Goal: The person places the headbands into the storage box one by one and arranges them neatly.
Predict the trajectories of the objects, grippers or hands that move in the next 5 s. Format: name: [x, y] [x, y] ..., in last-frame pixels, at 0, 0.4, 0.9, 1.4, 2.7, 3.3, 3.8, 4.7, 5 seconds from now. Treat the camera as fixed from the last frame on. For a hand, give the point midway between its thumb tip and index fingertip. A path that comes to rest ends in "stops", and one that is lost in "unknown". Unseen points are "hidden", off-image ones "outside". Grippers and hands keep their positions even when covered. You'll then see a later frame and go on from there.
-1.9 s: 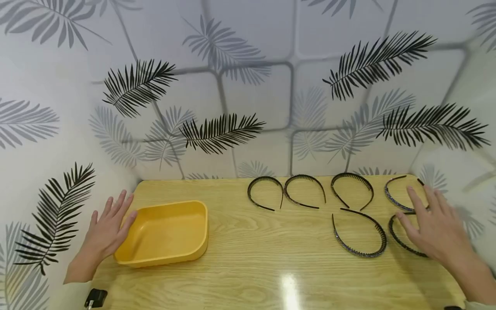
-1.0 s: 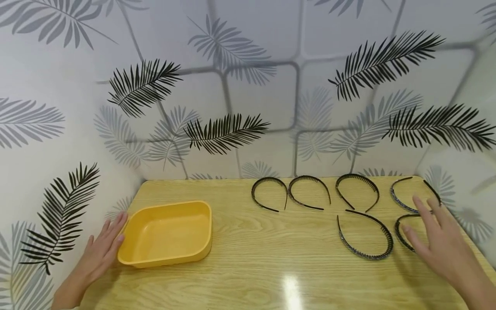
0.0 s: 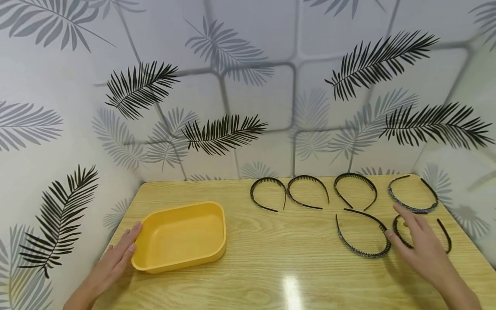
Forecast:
yellow plastic storage box: [180, 238] [206, 238] [238, 239] [264, 238] [293, 232] stops
black toothed headband with gray pattern: [377, 256] [377, 256] [377, 256] [377, 256] [377, 256] [376, 254] [379, 253] [384, 241] [380, 238]
left hand: [150, 228] [173, 227] [201, 225] [224, 223] [250, 215] stops
right hand: [380, 211] [378, 213] [376, 219] [373, 223] [369, 233] [371, 230] [375, 228] [378, 215] [376, 210]

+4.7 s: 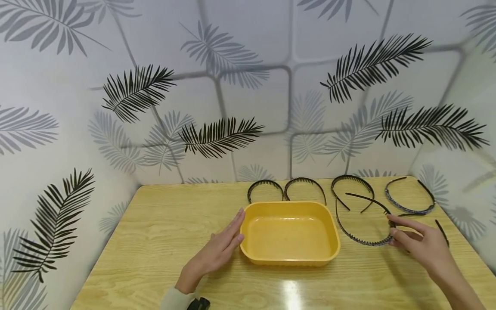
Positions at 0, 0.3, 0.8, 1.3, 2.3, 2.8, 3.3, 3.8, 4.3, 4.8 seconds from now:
black toothed headband with gray pattern: [381, 243] [377, 240] [361, 230] [344, 226] [313, 231] [302, 240] [297, 245] [291, 251] stops
right hand: [375, 217] [373, 212] [359, 205] [343, 200] [315, 204] [305, 212] [300, 214] [294, 219] [293, 221] [293, 225]

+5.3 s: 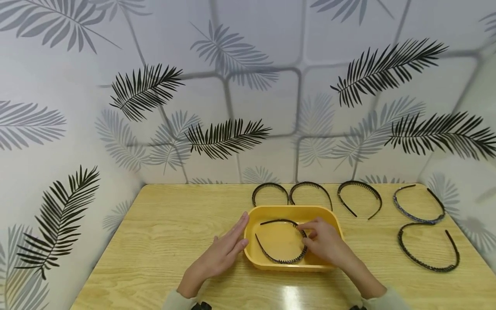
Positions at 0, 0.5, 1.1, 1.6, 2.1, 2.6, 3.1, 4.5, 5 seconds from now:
right hand: [297, 228] [309, 217] [348, 207] [378, 208] [408, 211] [432, 216] [439, 229] unknown

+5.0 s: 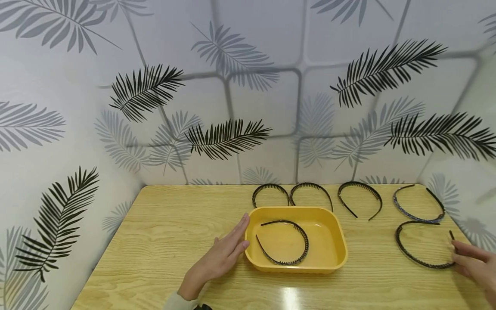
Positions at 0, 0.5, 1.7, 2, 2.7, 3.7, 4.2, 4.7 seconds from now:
black toothed headband: hidden hidden [390, 237] [382, 236] [362, 234] [326, 233] [305, 236] [288, 243]

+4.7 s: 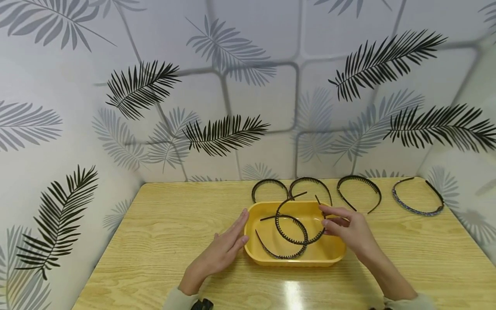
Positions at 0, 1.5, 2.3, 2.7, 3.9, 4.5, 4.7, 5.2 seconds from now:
black toothed headband: [287, 239] [271, 253] stops
right hand: [316, 209] [298, 221] [297, 224] [297, 225] [306, 216] [328, 210] [338, 208] [360, 200]

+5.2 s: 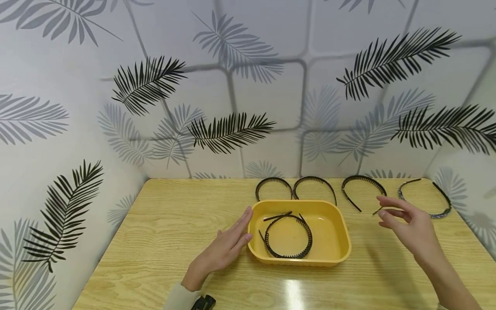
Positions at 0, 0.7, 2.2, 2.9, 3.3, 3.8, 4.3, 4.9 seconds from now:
right hand: [366, 201] [399, 194] [437, 199] [435, 202] [432, 202] [432, 206] [434, 204] [435, 199]

